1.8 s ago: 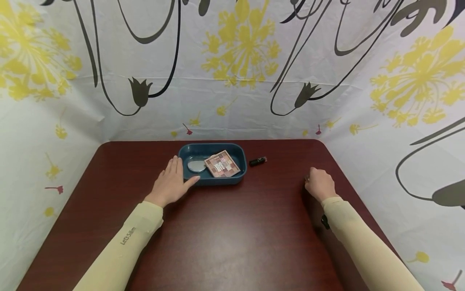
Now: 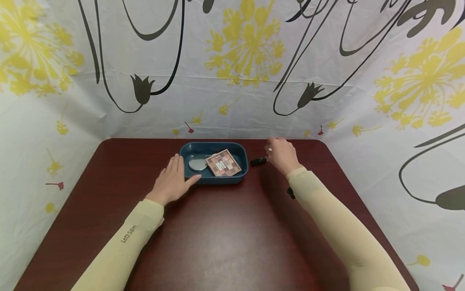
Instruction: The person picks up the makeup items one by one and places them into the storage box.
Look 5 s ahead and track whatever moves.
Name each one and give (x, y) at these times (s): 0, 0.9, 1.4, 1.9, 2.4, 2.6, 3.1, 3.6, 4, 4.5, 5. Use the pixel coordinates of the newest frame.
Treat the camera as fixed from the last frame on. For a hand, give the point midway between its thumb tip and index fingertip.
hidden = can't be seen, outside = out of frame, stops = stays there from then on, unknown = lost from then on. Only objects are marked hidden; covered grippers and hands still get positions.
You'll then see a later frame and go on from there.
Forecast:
small shiny silver makeup tube: (269, 150) (248, 147) (233, 148) (222, 155) (215, 161) (212, 165) (213, 168) (214, 169) (214, 171) stops
right hand: (271, 149) (249, 146) (236, 147) (224, 154) (215, 161) (213, 165) (215, 169) (215, 169) (214, 166) (218, 160) (225, 155)

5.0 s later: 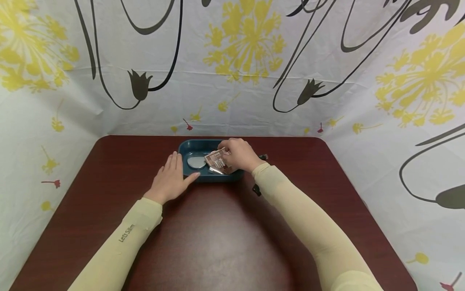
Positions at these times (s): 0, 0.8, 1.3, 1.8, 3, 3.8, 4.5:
black lipstick tube: (262, 158) (262, 158) (262, 158) (262, 158) (256, 158) (255, 152) (251, 148)
right hand: (224, 152) (242, 146) (253, 149) (259, 155) (258, 159) (256, 153) (253, 149)

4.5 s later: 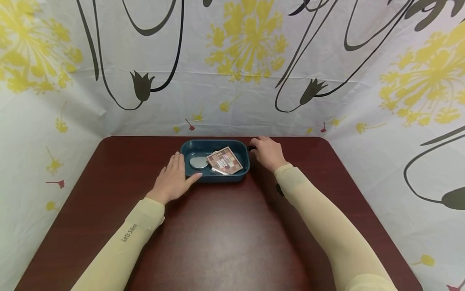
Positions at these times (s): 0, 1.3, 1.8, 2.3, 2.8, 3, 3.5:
black lipstick tube: (253, 148) (216, 152) (200, 159) (191, 167) (193, 169) (193, 169) hidden
right hand: (255, 149) (219, 154) (202, 161) (193, 167) (195, 170) (195, 171) unknown

